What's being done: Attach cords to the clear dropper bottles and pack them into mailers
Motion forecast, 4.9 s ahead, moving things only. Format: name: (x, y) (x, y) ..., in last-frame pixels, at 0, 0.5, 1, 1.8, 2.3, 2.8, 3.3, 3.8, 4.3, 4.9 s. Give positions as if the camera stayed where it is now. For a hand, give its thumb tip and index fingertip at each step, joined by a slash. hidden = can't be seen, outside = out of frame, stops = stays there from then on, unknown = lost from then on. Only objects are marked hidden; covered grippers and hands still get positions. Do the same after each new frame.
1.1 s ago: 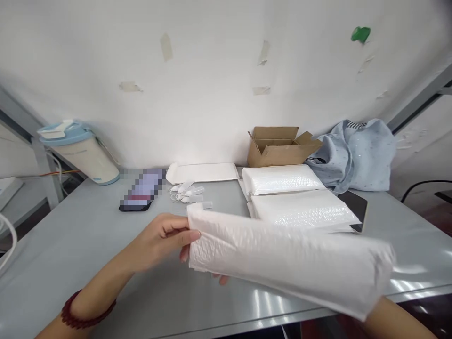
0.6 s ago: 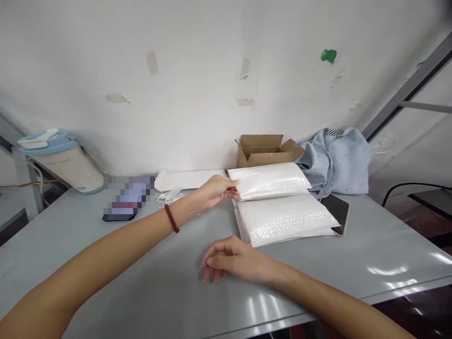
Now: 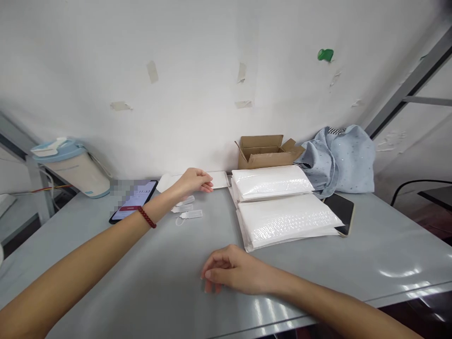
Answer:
white bubble mailer with open flap: (193, 181) (193, 181) (193, 181) (178, 173) (175, 234) (156, 254) (171, 261) (211, 279) (219, 275) (218, 274)
clear dropper bottle with cord: (192, 215) (192, 215) (192, 215) (192, 215) (192, 215) (192, 215) (192, 215) (192, 215) (192, 215) (177, 219)
left hand: (214, 179)/(212, 183) (203, 188)/(204, 184) (207, 184)/(208, 179) (184, 183)/(196, 179) (160, 220)/(168, 205) (139, 209)/(137, 224) (155, 240)/(163, 238) (199, 263)/(193, 269) (178, 219)/(177, 218) (159, 225)/(156, 231)
right hand: (206, 278)/(204, 286) (205, 277)/(206, 284) (206, 273)/(206, 282) (218, 253)/(206, 245) (224, 251)/(206, 240) (221, 265)/(194, 259) outside/(188, 259) (211, 294)/(197, 243) (213, 278)/(201, 246) (213, 275)/(202, 242)

